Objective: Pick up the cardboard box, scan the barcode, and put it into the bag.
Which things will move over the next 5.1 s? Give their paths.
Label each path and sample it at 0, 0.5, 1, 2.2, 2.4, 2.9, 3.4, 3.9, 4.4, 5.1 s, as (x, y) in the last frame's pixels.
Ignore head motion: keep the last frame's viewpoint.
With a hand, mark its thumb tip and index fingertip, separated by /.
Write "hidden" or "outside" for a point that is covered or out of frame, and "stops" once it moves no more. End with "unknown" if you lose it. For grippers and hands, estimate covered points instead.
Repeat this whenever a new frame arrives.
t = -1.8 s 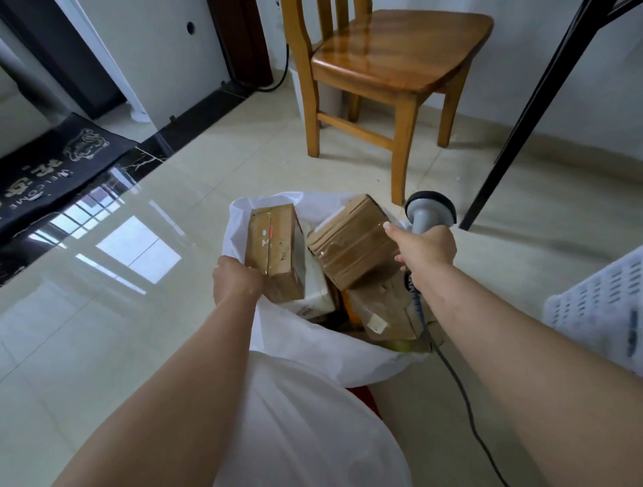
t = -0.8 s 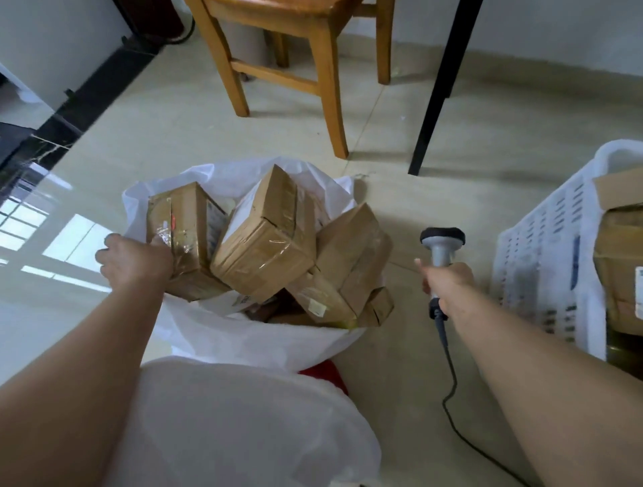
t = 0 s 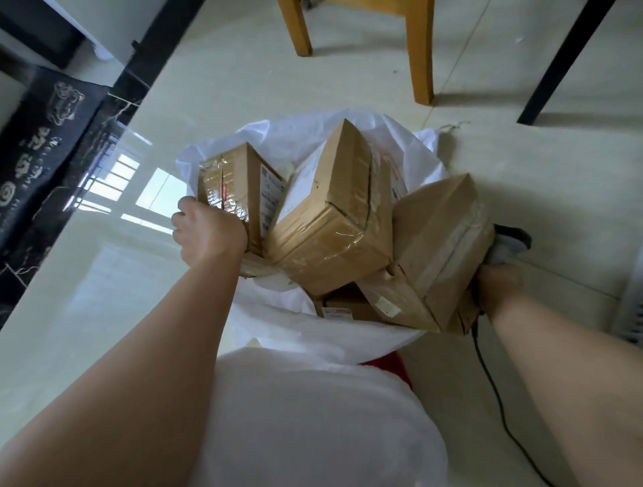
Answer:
gray corded barcode scanner: (505, 246) (523, 224) (547, 192) hidden hidden outside outside (619, 226) outside hidden
large white woven bag: (301, 281) (299, 279) (321, 273) (452, 212) (520, 177) (482, 214) (530, 256) (526, 282) (570, 316) (555, 308)
left hand: (208, 216)/(191, 207) (201, 211)/(188, 206) (185, 218)/(188, 198) outside (118, 13)/outside (326, 181)/(325, 160) (334, 232)/(338, 221) (616, 351)/(503, 321) (537, 467)/(500, 442) outside/(638, 468)

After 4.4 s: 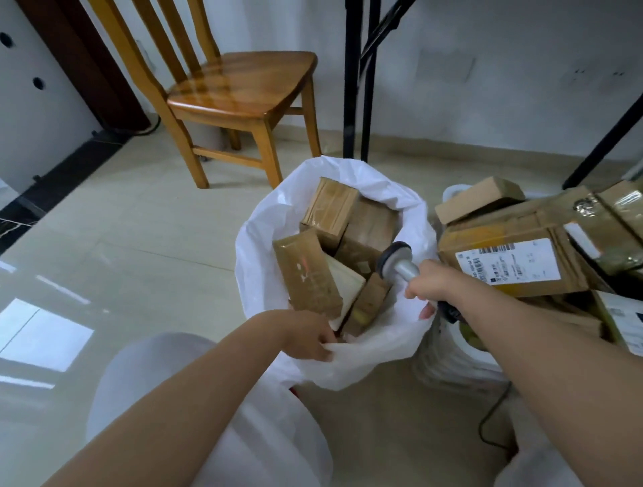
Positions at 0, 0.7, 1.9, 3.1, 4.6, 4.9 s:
gray corded barcode scanner: (401, 266) (518, 235) outside outside outside (605, 206)
cardboard box with yellow tape: (512, 259) (512, 259) (559, 257) (622, 186) (429, 123) (358, 231)
left hand: (333, 349)/(323, 353) (385, 368)/(376, 341) (507, 224)/(488, 229) (579, 248)/(506, 229) (418, 180)/(377, 171) (366, 260)/(297, 226)
right hand: (409, 294)/(415, 282) (498, 276)/(506, 265) (630, 252)/(630, 260) outside outside (569, 229)/(551, 251)

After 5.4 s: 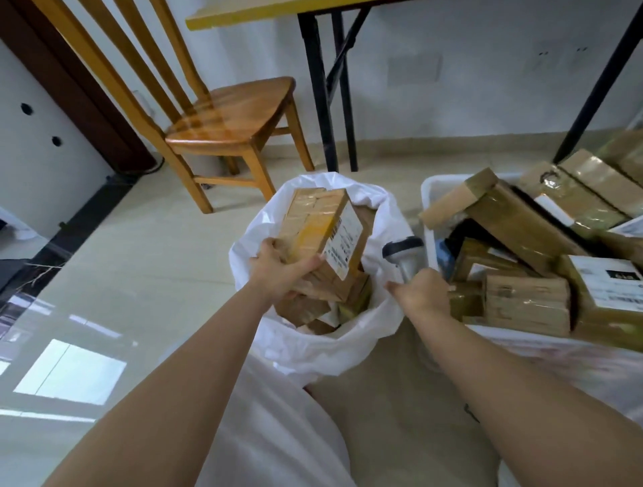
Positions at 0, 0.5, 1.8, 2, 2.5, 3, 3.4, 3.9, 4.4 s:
gray corded barcode scanner: (407, 257) (412, 256) (442, 252) (440, 254) (429, 251) (440, 252) (446, 248) (445, 258) (457, 266)
cardboard box with yellow tape: (323, 239) (335, 272) (356, 271) (356, 284) (358, 293) (347, 290) (353, 300) (371, 311) (371, 307)
left hand: (326, 253)/(281, 241) (328, 270)/(299, 273) (331, 301)/(322, 241) (326, 321)/(332, 250) (357, 321)/(364, 257) (355, 308)/(372, 289) (371, 282)/(358, 289) (392, 296)/(368, 296) (419, 314)/(394, 323)
right hand: (385, 277)/(407, 279) (399, 278)/(413, 277) (422, 280)/(442, 274) (422, 281)/(440, 277) (416, 278)/(435, 270) (426, 281)/(443, 273) (433, 280)/(453, 270) (432, 288)/(448, 280) (442, 289)/(459, 292)

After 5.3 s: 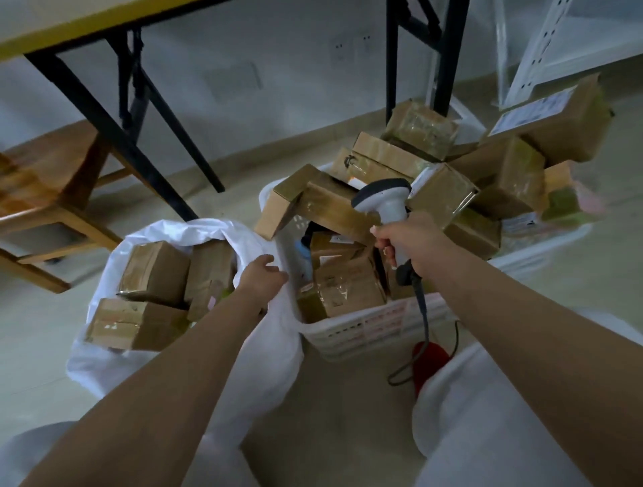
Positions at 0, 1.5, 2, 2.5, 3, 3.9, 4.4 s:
gray corded barcode scanner: (388, 205) (337, 217) (309, 222) (285, 217) (187, 195) (156, 186) (198, 246)
small cardboard box with blue-marked label: (350, 285) (275, 270) (225, 235) (194, 226) (154, 238) (143, 247) (177, 352)
left hand: (286, 273)/(272, 258) (181, 240)/(247, 272) (176, 257)/(150, 245) (202, 264)/(189, 258) (143, 270)/(131, 267) (128, 278)/(121, 281) (165, 365)/(100, 348)
right hand: (371, 230)/(380, 240) (303, 225)/(324, 240) (270, 227)/(288, 246) (252, 226)/(267, 245) (157, 212)/(196, 229) (125, 206)/(166, 229) (171, 261)/(203, 277)

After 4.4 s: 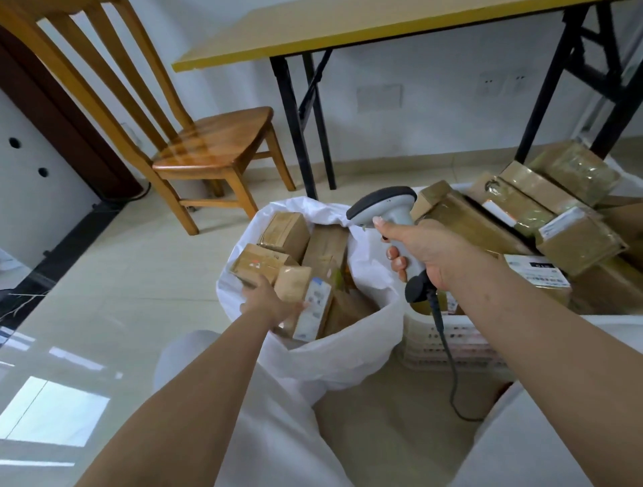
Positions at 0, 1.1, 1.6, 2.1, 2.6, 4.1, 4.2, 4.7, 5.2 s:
gray corded barcode scanner: (390, 214) (567, 214) (561, 208) (584, 221) (529, 215) (441, 137) (445, 135) (436, 136) (407, 230)
long cardboard box with 010 label: (477, 226) (515, 215) (508, 217) (504, 177) (460, 244) (344, 200) (344, 200) (333, 201) (306, 240)
left hand: (306, 305)/(260, 276) (480, 224)/(463, 231) (484, 204)/(457, 222) (485, 169)/(422, 182) (410, 274)/(415, 218) (335, 234)/(301, 209) (334, 233)/(300, 209) (326, 235)/(295, 210) (297, 232)/(274, 226)
right hand: (371, 219)/(379, 240) (544, 214)/(534, 236) (544, 212)/(534, 227) (550, 231)/(552, 241) (501, 224)/(500, 238) (420, 141)/(422, 169) (422, 141)/(423, 168) (416, 146)/(418, 169) (386, 253)/(406, 253)

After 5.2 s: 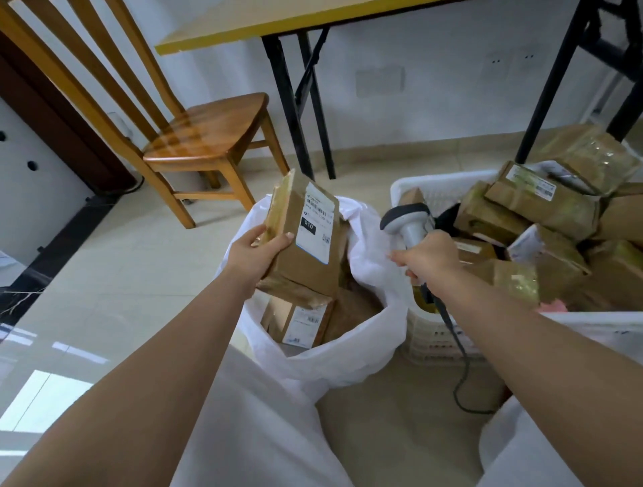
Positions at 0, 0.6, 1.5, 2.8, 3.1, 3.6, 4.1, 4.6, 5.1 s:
gray corded barcode scanner: (410, 225) (375, 252) (399, 238) (450, 214) (484, 212) (509, 193) (496, 123) (465, 113) (447, 124)
large white woven bag: (321, 306) (318, 293) (306, 285) (316, 297) stops
long cardboard box with 010 label: (302, 239) (295, 240) (347, 273) (373, 278) stops
flat cardboard box with red sticker: (412, 199) (412, 199) (412, 199) (412, 199) (427, 213) (423, 163) (377, 134) (330, 135) (315, 143)
left hand: (292, 229)/(268, 223) (274, 229)/(275, 232) (359, 236)/(334, 242) (380, 209)/(378, 206) (416, 205)/(394, 217) (391, 206)/(384, 205) (349, 190)/(330, 184) (316, 191)/(296, 184) (304, 197)/(289, 190)
right hand: (387, 250)/(408, 249) (379, 279)/(388, 262) (389, 258)/(403, 249) (432, 228)/(446, 231) (460, 225)/(465, 235) (478, 205)/(484, 214) (466, 129)/(469, 156) (433, 125)/(446, 153) (415, 137)/(429, 162)

